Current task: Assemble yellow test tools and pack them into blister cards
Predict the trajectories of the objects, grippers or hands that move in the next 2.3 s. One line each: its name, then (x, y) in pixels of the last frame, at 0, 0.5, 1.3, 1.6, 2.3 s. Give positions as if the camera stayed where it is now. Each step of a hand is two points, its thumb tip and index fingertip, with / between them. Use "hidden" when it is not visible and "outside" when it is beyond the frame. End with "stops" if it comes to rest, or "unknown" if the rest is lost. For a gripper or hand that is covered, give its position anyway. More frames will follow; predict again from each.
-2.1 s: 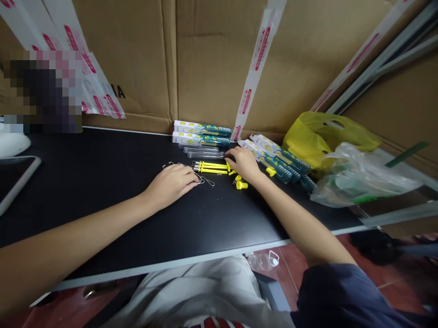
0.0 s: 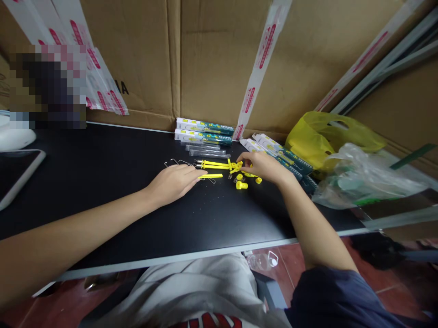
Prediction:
yellow pocket clip ring: (237, 166) (231, 164) (211, 178) (209, 175) (202, 180)
left hand: (199, 179)/(204, 174) (198, 178)/(204, 172) (200, 181)/(206, 177) (198, 180)/(204, 175) (205, 188)/(206, 172)
right hand: (244, 168)/(239, 164) (232, 169)/(232, 163) (212, 185)/(212, 177) (212, 182)/(212, 173) (211, 178)/(217, 181)

